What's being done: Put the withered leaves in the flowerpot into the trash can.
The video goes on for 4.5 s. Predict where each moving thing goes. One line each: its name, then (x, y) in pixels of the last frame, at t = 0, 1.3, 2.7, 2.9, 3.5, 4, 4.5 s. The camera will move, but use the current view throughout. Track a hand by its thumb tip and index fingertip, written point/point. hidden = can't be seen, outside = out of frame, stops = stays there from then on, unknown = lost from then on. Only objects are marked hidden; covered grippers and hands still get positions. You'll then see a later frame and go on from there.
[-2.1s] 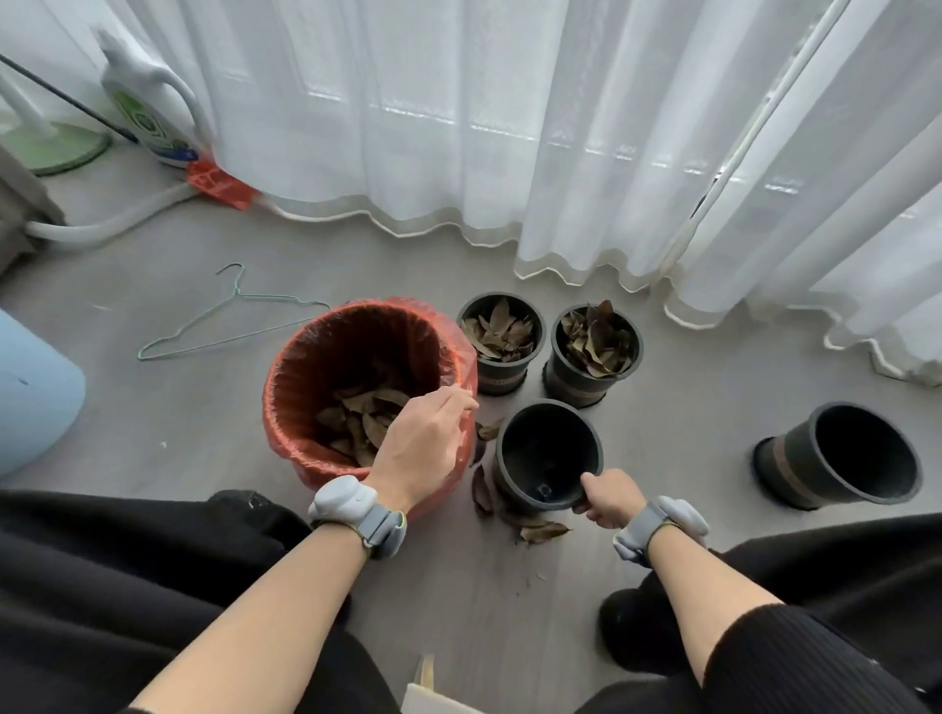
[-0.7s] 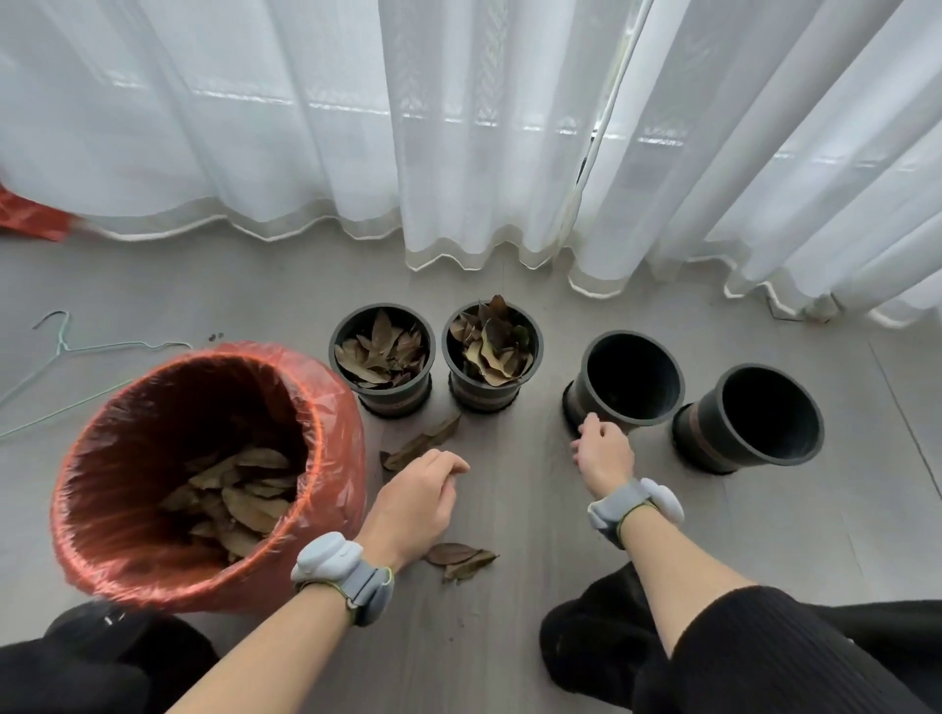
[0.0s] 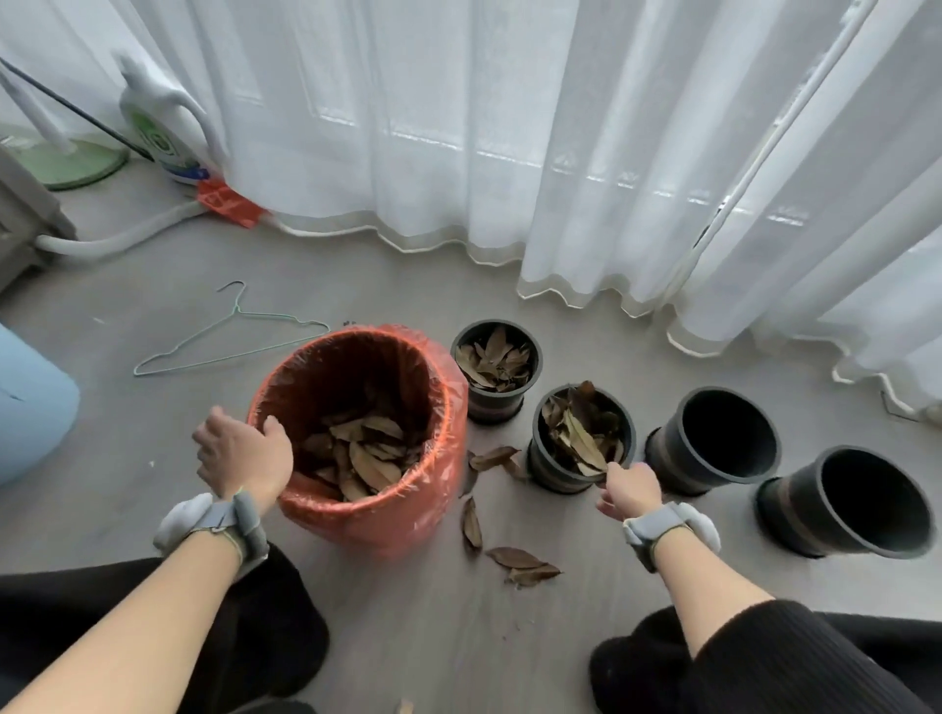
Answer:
black flowerpot with leaves: (581, 437) (583, 512) stops
trash can with red liner: (361, 431) (434, 460) (432, 461) (435, 461) stops
bunch of withered leaves: hidden (581, 490) (432, 436) (439, 465) stops
bunch of withered leaves: hidden hidden hidden hidden (570, 486) (594, 487) (609, 488)
left hand: (269, 423)/(223, 415) (331, 446)/(328, 422) (338, 446)/(328, 424) (339, 444)/(328, 422) (342, 448)/(329, 425) stops
right hand: (614, 471)/(611, 477) (576, 520)/(583, 499) (428, 397)/(447, 377) (536, 379)/(539, 373) (556, 504)/(579, 472) (589, 489)/(595, 472) (611, 476)/(625, 476)

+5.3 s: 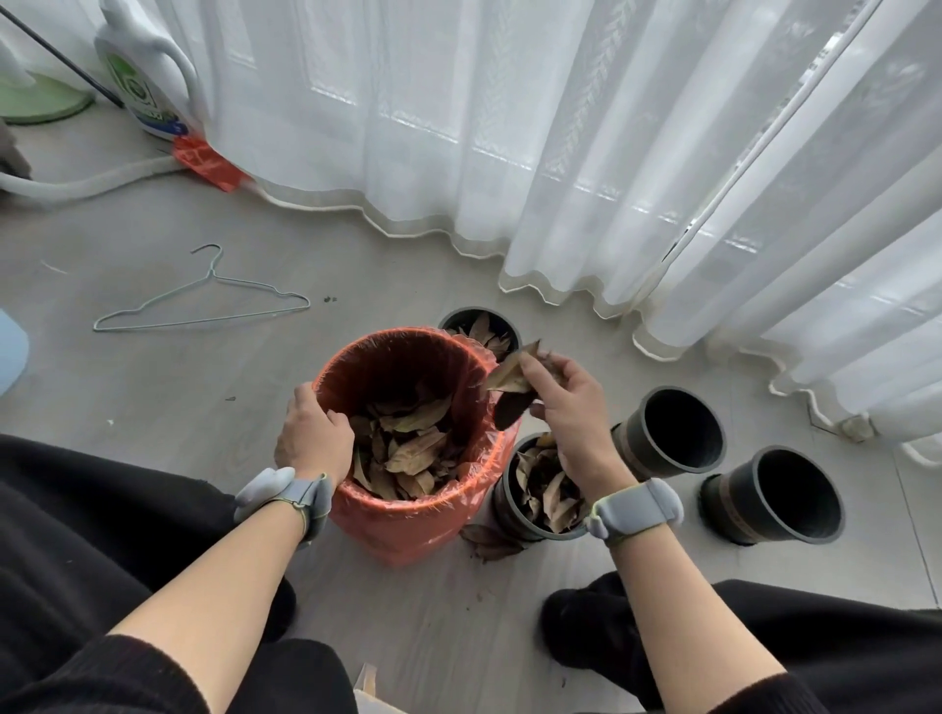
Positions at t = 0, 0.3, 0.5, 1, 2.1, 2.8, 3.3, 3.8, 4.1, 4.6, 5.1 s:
bunch of withered leaves: (515, 381) (395, 459) (395, 459) (395, 459) (395, 459) hidden hidden hidden hidden hidden hidden
bunch of withered leaves: hidden hidden hidden hidden (574, 446) (414, 435) stops
bunch of withered leaves: hidden hidden hidden hidden hidden hidden hidden (532, 469) (542, 468) (555, 462) (561, 446)
right hand: (522, 358)/(525, 354) (515, 388)/(516, 388) (532, 448)/(550, 437) (527, 466)/(542, 459) (589, 431)/(589, 427) (535, 406)/(537, 406) (511, 481)/(544, 460) (532, 474)/(532, 472) (552, 468)/(553, 472) (573, 463)/(575, 467) (581, 441)/(583, 444)

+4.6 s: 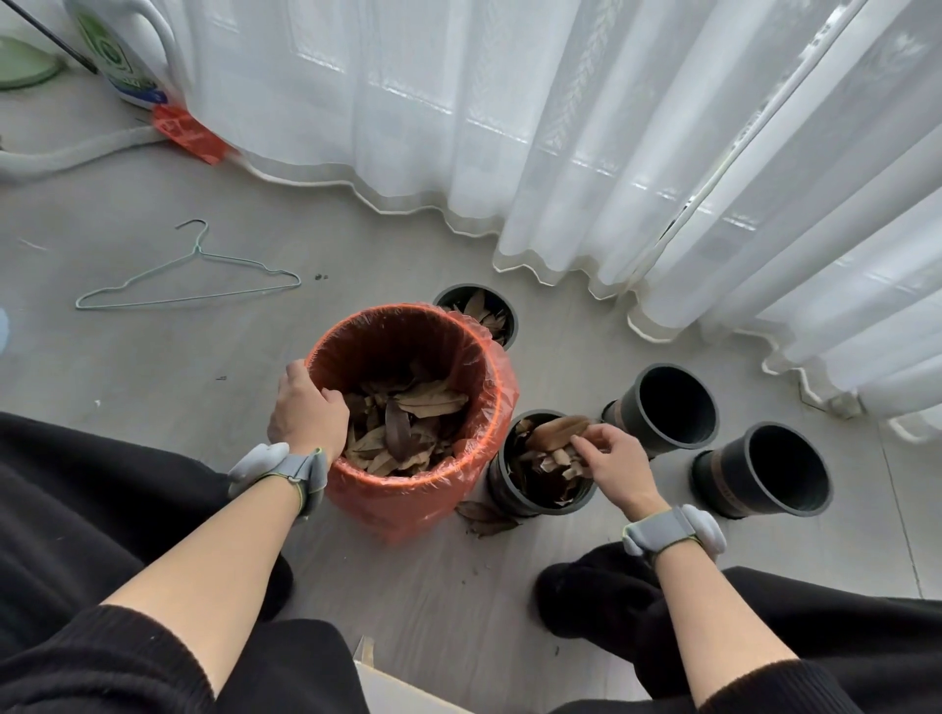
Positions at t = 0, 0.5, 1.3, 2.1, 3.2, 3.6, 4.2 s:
bunch of withered leaves: (556, 440) (562, 424) (394, 402) (394, 402) hidden hidden hidden
bunch of withered leaves: hidden hidden hidden hidden (561, 456) (578, 409) (396, 412)
right hand: (574, 440)/(576, 444) (583, 419)/(585, 421) (491, 361)/(491, 363) (533, 465)/(546, 455) (563, 463)/(565, 461) (578, 408)/(570, 408) (460, 334)/(471, 318)

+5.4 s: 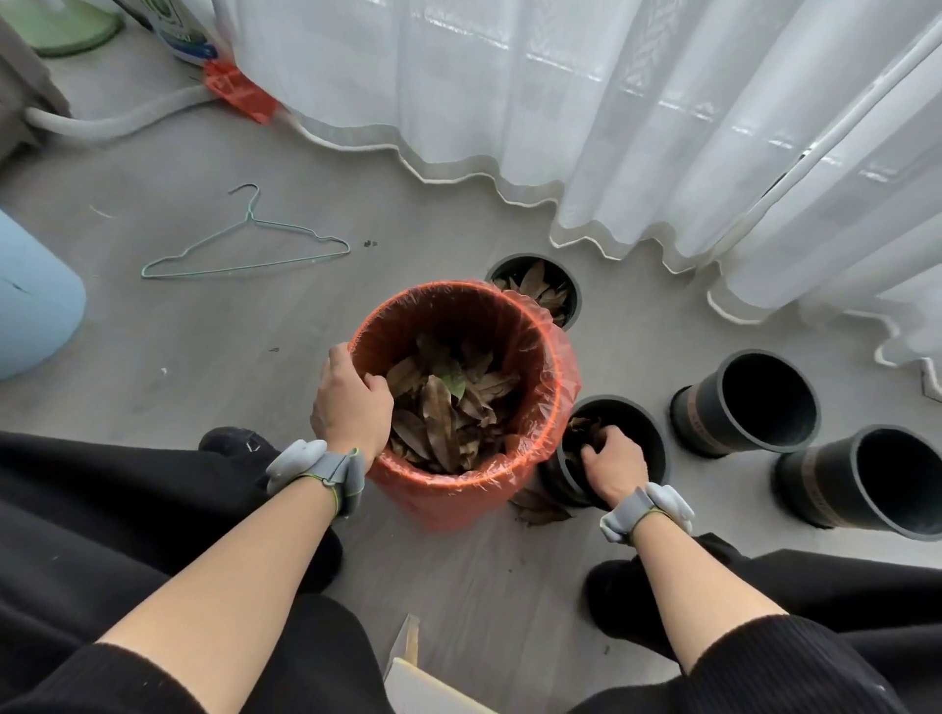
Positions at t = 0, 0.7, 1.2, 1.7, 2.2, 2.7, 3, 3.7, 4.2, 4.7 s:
bunch of withered leaves: hidden (631, 432) (645, 421) (522, 358) (433, 422) (433, 422) (433, 422) (433, 422) hidden hidden
bunch of withered leaves: hidden hidden hidden hidden hidden hidden (596, 443) (644, 406) (423, 407) (423, 407)
right hand: (587, 446)/(597, 446) (640, 440)/(647, 445) (669, 428)/(668, 425) (540, 368)/(538, 355) (583, 474)/(586, 424) (572, 452)/(573, 441) (598, 442)/(589, 434) (651, 407)/(651, 398) (591, 357)/(592, 358) (587, 483)/(597, 436)

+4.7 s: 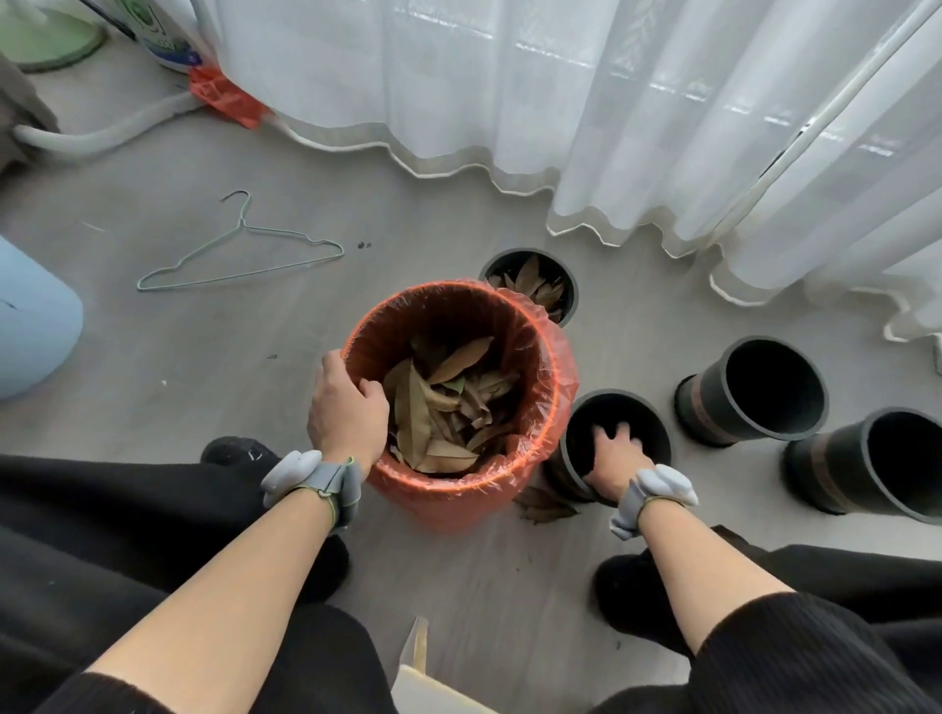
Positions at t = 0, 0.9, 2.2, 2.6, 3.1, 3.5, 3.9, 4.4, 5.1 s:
bunch of withered leaves: hidden (612, 449) (458, 372) (458, 372) (458, 372) (458, 372) hidden hidden hidden
bunch of withered leaves: hidden hidden hidden hidden (594, 467) (599, 366) (451, 387) stops
left hand: (359, 380)/(345, 361) (357, 381)/(341, 364) (366, 363)/(346, 360) stops
right hand: (587, 478)/(595, 430) (616, 463)/(617, 456) (574, 487)/(601, 449) (577, 472)/(584, 446) (590, 461)/(587, 450) (587, 357)/(595, 341) (556, 348)/(561, 337) (557, 463)/(587, 439) (588, 450)/(593, 451)

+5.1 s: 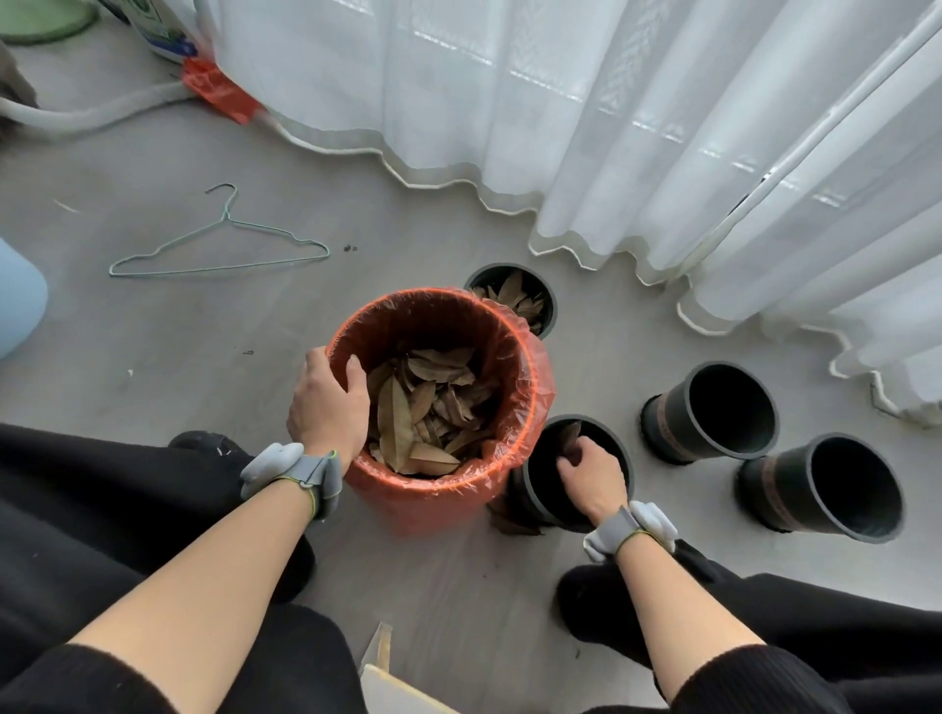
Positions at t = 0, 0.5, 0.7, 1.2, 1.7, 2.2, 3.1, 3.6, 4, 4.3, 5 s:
bunch of withered leaves: (571, 442) (587, 447) (590, 439) (530, 323) (413, 415) (413, 415) (413, 415) (413, 415) hidden hidden hidden
bunch of withered leaves: hidden hidden hidden hidden hidden hidden (569, 462) (581, 366) (424, 389) stops
right hand: (563, 460)/(568, 461) (586, 460)/(587, 458) (593, 441)/(598, 442) (535, 323)/(540, 322) (576, 429)/(582, 429) (554, 487)/(564, 468) (586, 479)/(584, 456) (604, 389)/(609, 364) (576, 366)/(580, 361) (537, 482)/(575, 462) (550, 480)/(553, 472)

